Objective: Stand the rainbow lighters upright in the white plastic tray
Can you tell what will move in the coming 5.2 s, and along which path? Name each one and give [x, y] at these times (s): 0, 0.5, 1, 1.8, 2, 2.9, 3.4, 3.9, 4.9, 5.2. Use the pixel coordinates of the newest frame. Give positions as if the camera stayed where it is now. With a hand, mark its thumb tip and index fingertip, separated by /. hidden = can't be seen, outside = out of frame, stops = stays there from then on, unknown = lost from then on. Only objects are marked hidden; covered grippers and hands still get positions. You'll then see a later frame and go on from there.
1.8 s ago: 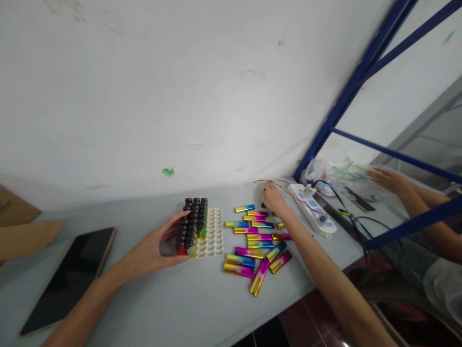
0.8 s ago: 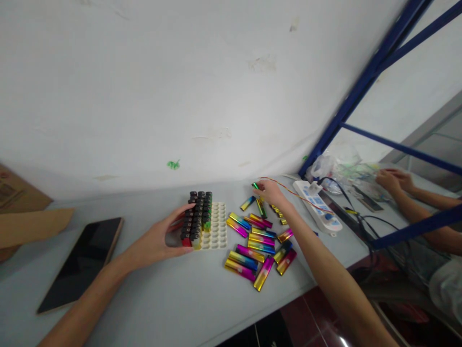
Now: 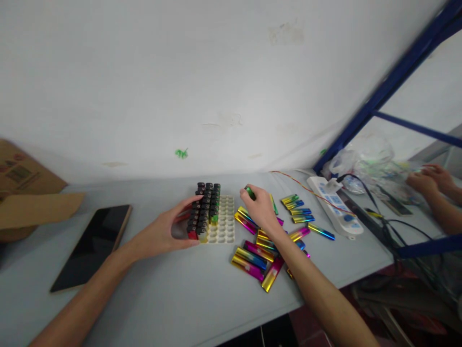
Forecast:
green-gold lighter: [250, 193] [240, 194] [217, 220] [213, 223] stops
green-gold lighter: [274, 204] [274, 204] [274, 204] hidden hidden [266, 191] [258, 181] [246, 189] [238, 203] [219, 225]
blue-gold lighter: [257, 198] [257, 198] [257, 198] [258, 197] [258, 197] [245, 193] stops
right hand: [241, 191]/[249, 202] [230, 195]/[235, 203] [216, 221]/[228, 228] [263, 196]/[261, 190] [254, 193]/[258, 190] [261, 191]/[263, 190] [251, 176]/[254, 178] [242, 190]/[245, 201] [232, 207]/[233, 208] [220, 223]/[226, 223]

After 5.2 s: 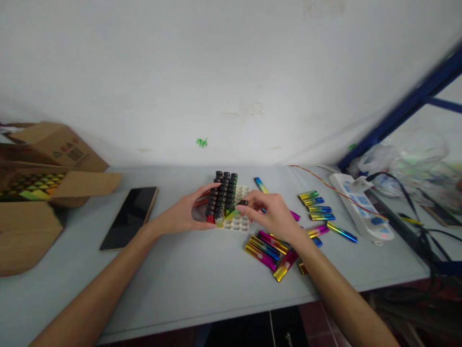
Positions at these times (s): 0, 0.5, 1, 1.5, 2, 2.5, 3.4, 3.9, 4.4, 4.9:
green-gold lighter: [308, 195] [308, 195] [308, 195] [308, 195] [308, 192] [293, 179] [257, 183] [263, 191] [249, 193] [225, 219]
right hand: [236, 209]/[242, 211] [224, 220]/[237, 220] [326, 204]/[320, 197] [343, 214]/[343, 213] [312, 194]/[304, 191] [292, 176]/[289, 176] [255, 178]/[250, 190] [252, 188]/[258, 201] [241, 193]/[249, 203] [225, 224]/[240, 230]

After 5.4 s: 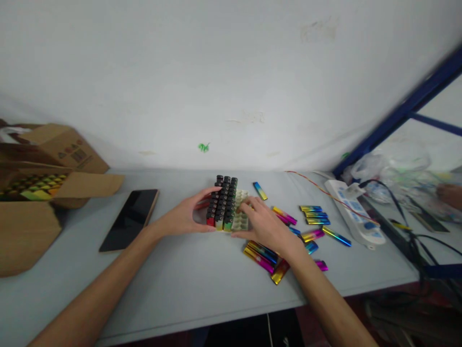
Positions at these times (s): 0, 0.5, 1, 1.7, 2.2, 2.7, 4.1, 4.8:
blue-gold lighter: [310, 208] [310, 208] [310, 208] [310, 208] [310, 208] [307, 194] [250, 184] [255, 186]
blue-gold lighter: [315, 215] [315, 215] [315, 215] [315, 215] [315, 215] [309, 202] hidden [257, 191]
left hand: [215, 230]/[220, 189] [211, 229]/[218, 190] [208, 233]/[216, 185] [219, 218]/[220, 193] [221, 220]/[223, 193] [221, 221]/[222, 193] [220, 230]/[221, 191] [220, 229]/[221, 191]
right hand: [231, 236]/[237, 217] [226, 237]/[234, 220] [275, 195]/[272, 190] [268, 251]/[270, 221] [313, 210]/[307, 200] [312, 209]/[309, 202] [246, 181]/[245, 194] [253, 176]/[247, 191]

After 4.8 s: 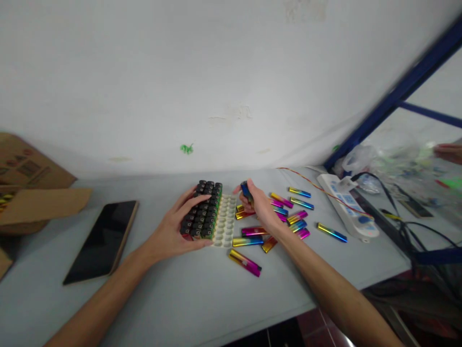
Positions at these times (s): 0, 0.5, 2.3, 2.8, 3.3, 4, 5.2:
blue-gold lighter: [245, 191] [232, 188] [226, 189] stops
blue-gold lighter: [248, 198] hidden [248, 182] [251, 195] [241, 193] [228, 197] [225, 195]
right hand: [243, 179]/[237, 195] [233, 187]/[236, 187] [244, 183]/[243, 190] [243, 192]/[252, 203] [235, 191]/[237, 195] [226, 196]/[230, 199] [251, 203]/[253, 198]

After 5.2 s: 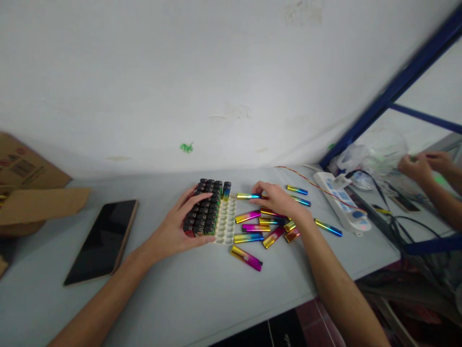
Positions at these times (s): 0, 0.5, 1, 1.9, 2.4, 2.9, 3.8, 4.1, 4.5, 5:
blue-gold lighter: [249, 196] [249, 192] [250, 196] [235, 198] [226, 198] stops
blue-gold lighter: [294, 223] [294, 223] [294, 223] [294, 223] [294, 223] [294, 223] [294, 223] [297, 218] [295, 204] [254, 182]
right hand: [250, 201]/[252, 196] [247, 184]/[243, 191] [236, 192]/[247, 205] [232, 193]/[244, 205] [222, 199]/[228, 201] [279, 172]/[274, 181] [305, 221]/[296, 217] [302, 221]/[294, 217] [295, 198]/[293, 200] [254, 168]/[250, 187]

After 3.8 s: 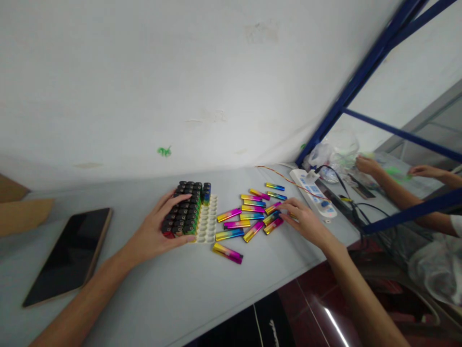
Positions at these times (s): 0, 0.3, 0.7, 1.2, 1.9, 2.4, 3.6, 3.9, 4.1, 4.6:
blue-gold lighter: [272, 217] [274, 212] [266, 198] [230, 181] [226, 190] [210, 200] [205, 202] stops
blue-gold lighter: [230, 234] [230, 234] [230, 234] [230, 234] [230, 234] [230, 234] [230, 234] [230, 235] [231, 233] [229, 198]
right hand: [281, 214]/[274, 212] [280, 215]/[273, 212] [267, 193]/[268, 196] [229, 168]/[228, 187] [226, 177]/[219, 193] [208, 194]/[211, 195] [244, 200]/[245, 201] [235, 243]/[228, 235] [234, 236]/[230, 231] [224, 192]/[226, 199]

